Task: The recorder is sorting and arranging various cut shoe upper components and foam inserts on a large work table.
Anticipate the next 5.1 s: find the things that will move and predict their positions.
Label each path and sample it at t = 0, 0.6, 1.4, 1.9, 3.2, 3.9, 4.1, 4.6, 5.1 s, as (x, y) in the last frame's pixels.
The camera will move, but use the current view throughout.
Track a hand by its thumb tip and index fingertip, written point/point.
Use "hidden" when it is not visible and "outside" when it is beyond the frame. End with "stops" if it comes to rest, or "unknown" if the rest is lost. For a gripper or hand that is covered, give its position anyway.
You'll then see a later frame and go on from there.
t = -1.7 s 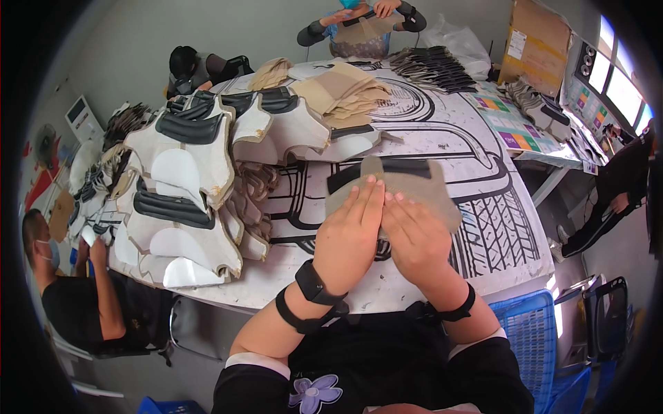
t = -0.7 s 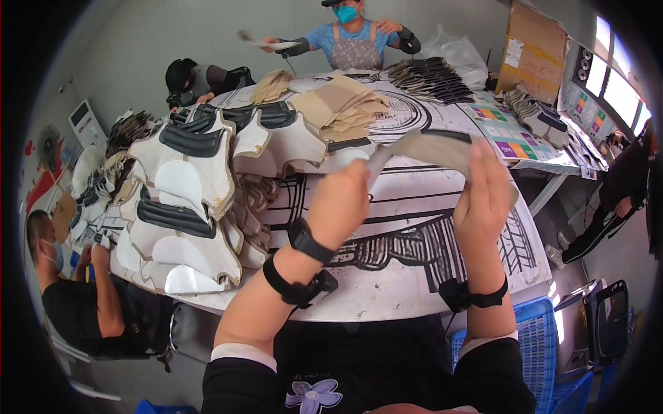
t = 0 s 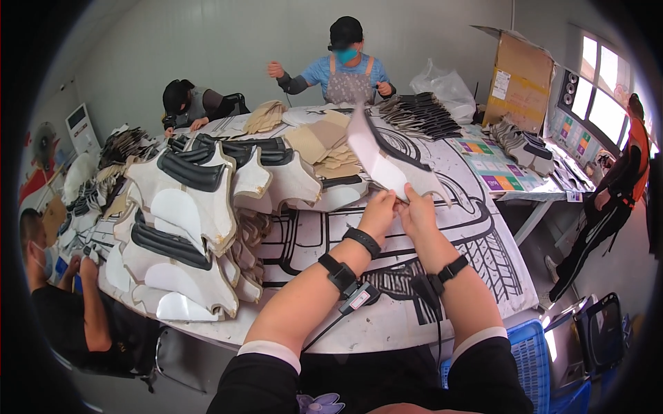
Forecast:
beige and white shoe upper with black foam collar: (392, 164) (349, 174) (344, 184) stops
left hand: (395, 194)/(396, 192) (318, 194)/(306, 191) (343, 203)/(340, 192) (388, 221)/(390, 214) (369, 223)/(358, 210) (375, 216)/(364, 208) (368, 220)/(363, 213) (369, 217)/(371, 212) (376, 223)/(381, 220)
right hand: (407, 182)/(406, 180) (378, 178)/(384, 172) (394, 159)/(413, 140) (418, 196)/(408, 195) (433, 212)/(435, 201) (489, 195)/(470, 179) (469, 197)/(452, 185) (497, 204)/(483, 187) (412, 229)/(403, 224)

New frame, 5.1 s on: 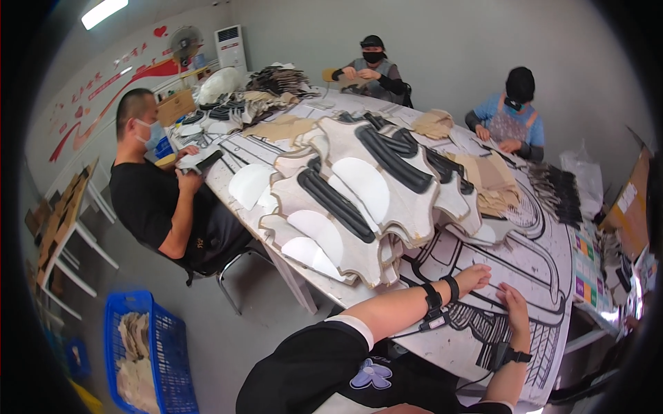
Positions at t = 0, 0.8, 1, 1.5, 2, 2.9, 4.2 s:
right hand: (509, 290)/(505, 282) (520, 284)/(526, 279) (549, 284)/(523, 264) (485, 312)/(492, 290) unknown

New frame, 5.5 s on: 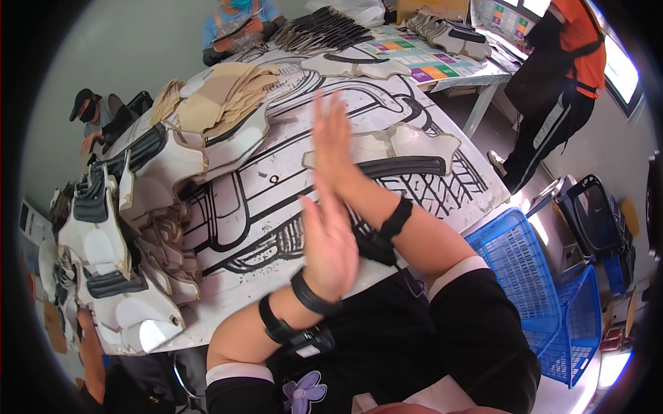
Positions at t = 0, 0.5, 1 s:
off-white shoe upper with black foam strip: (394, 151) (386, 156) (354, 181)
left hand: (305, 197)/(324, 170) (370, 206)/(376, 195) (323, 233)/(321, 214)
right hand: (307, 130)/(320, 94) (433, 84)/(435, 82) (393, 84)/(390, 80)

